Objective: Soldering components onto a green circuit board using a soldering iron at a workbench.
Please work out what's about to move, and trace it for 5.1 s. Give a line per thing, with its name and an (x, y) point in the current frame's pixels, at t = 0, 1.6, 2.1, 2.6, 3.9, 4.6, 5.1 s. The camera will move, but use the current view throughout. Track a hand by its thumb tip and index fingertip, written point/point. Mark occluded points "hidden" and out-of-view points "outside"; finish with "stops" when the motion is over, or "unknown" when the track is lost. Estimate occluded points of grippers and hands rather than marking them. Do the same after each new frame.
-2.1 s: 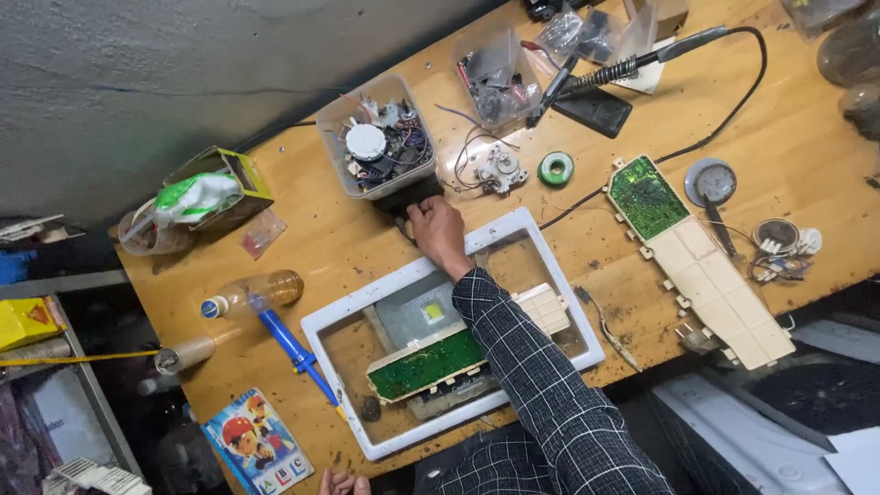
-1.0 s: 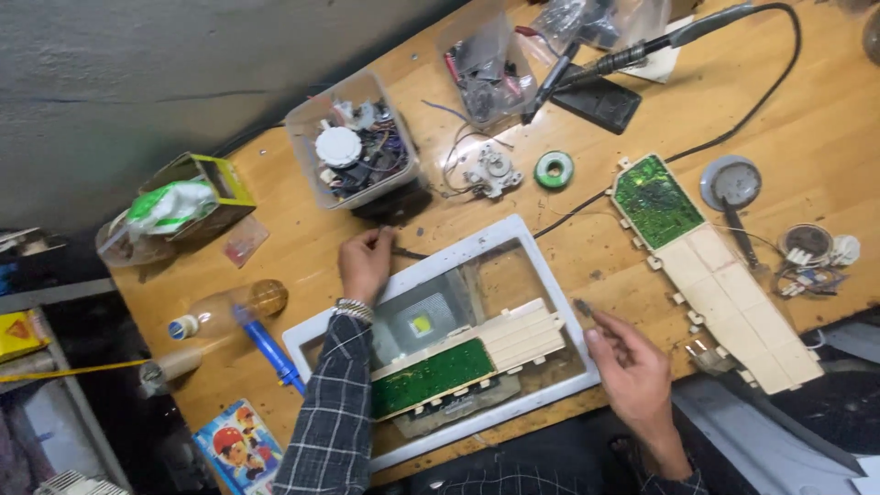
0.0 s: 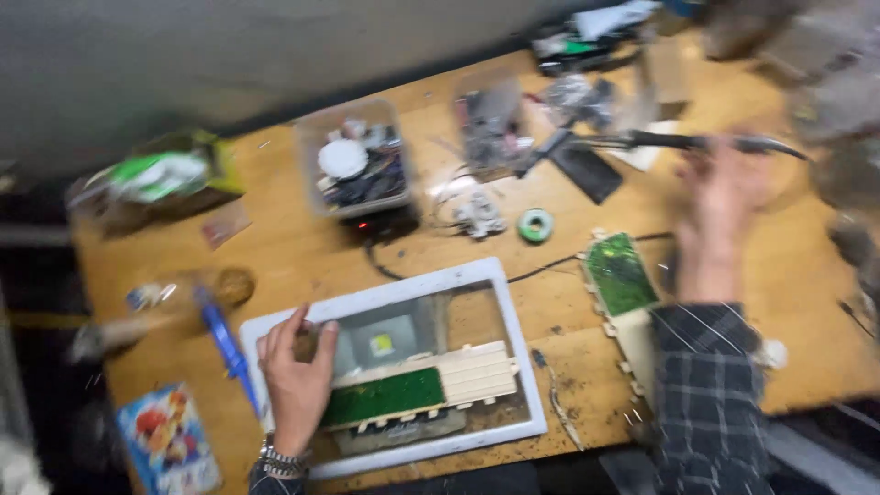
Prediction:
soldering iron: (674, 142) hidden hidden outside (417, 489) (373, 484) (393, 468)
dark lump of rosin flux: (297, 429) (297, 429) (297, 429) (297, 429) (297, 415) (312, 402) (309, 406)

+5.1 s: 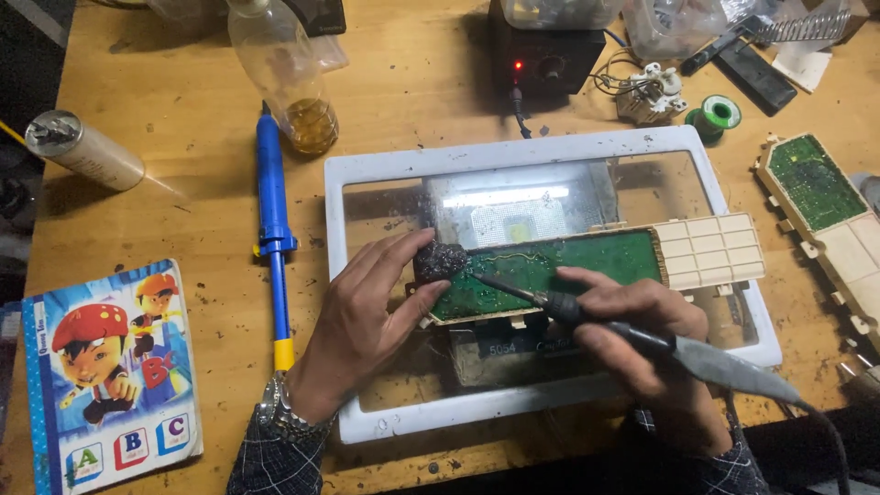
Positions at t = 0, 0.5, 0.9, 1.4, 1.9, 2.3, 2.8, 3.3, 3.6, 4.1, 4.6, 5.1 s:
soldering iron: (633, 334) (672, 305) (691, 294) (683, 295) (684, 294) (660, 304) (652, 298) (654, 299) (658, 297) (644, 300) (659, 297) (663, 295)
right hand: (586, 336)/(593, 313) (628, 296)/(650, 290) (632, 273)/(645, 281) (628, 275)/(646, 281) (631, 272)/(653, 280) (613, 291)/(629, 291) (602, 292)/(614, 285) (602, 293)/(616, 291) (612, 291)/(623, 276) (596, 301)/(614, 276) (610, 298)/(632, 280) (620, 294)/(636, 277)

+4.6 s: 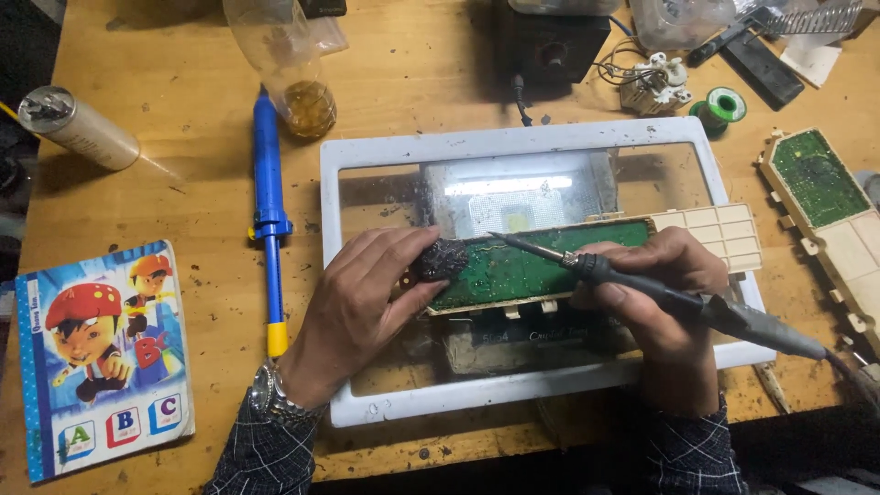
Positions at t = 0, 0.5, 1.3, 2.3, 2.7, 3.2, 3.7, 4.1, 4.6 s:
soldering iron: (653, 290) (658, 288) (658, 288) (656, 290) (651, 291) (652, 293) (652, 294) (646, 292) (638, 300)
right hand: (604, 290)/(627, 272) (614, 286)/(631, 269) (613, 284)/(631, 275) (608, 283)/(631, 279) (604, 287)/(622, 279) (604, 289)/(622, 280) (603, 287)/(620, 279) (601, 288)/(620, 282) (588, 301)/(604, 290)

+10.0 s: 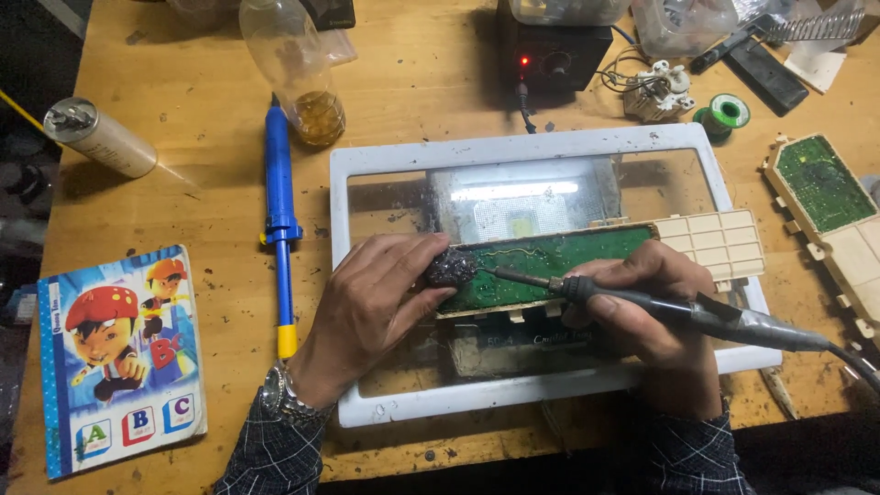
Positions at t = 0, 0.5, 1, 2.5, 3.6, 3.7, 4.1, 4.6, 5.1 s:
dark lump of rosin flux: (451, 267) (451, 266) (445, 263) (438, 252) (440, 254) (441, 253) (441, 254) (445, 262) (445, 261)
left hand: (450, 293)/(444, 234) (450, 294)/(444, 234) (450, 290)/(439, 232) (440, 279)/(426, 223) (442, 280)/(429, 223) (442, 280)/(429, 224) (444, 282)/(430, 223) (452, 288)/(438, 232) (450, 285)/(436, 231)

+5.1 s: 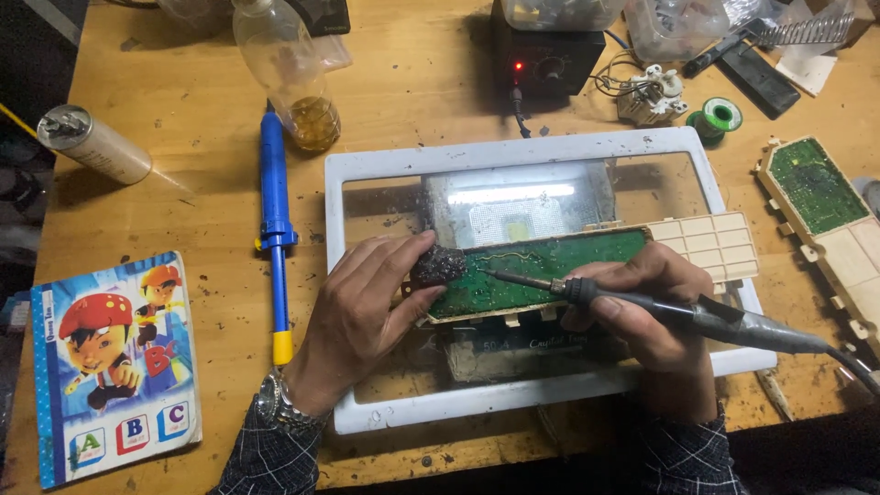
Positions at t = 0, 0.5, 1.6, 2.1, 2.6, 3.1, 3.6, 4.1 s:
soldering iron: (652, 305) (649, 304) (639, 316) (637, 315) (635, 313) (635, 311) (654, 310) (653, 305)
dark lump of rosin flux: (439, 267) (439, 266) (442, 274) (443, 273) (443, 272) (442, 272) (382, 233) (387, 239)
left hand: (443, 291)/(429, 237) (443, 291)/(429, 234) (442, 302)/(436, 244) (446, 298)/(438, 244) (448, 296)/(438, 242) (445, 297)/(437, 243) (394, 253)/(364, 215) (384, 267)/(365, 201)
right hand: (602, 303)/(613, 297) (600, 304)/(611, 297) (581, 315)/(597, 307) (582, 313)/(594, 303) (577, 312)/(594, 303) (576, 312)/(594, 303) (598, 302)/(613, 302) (592, 300)/(607, 295)

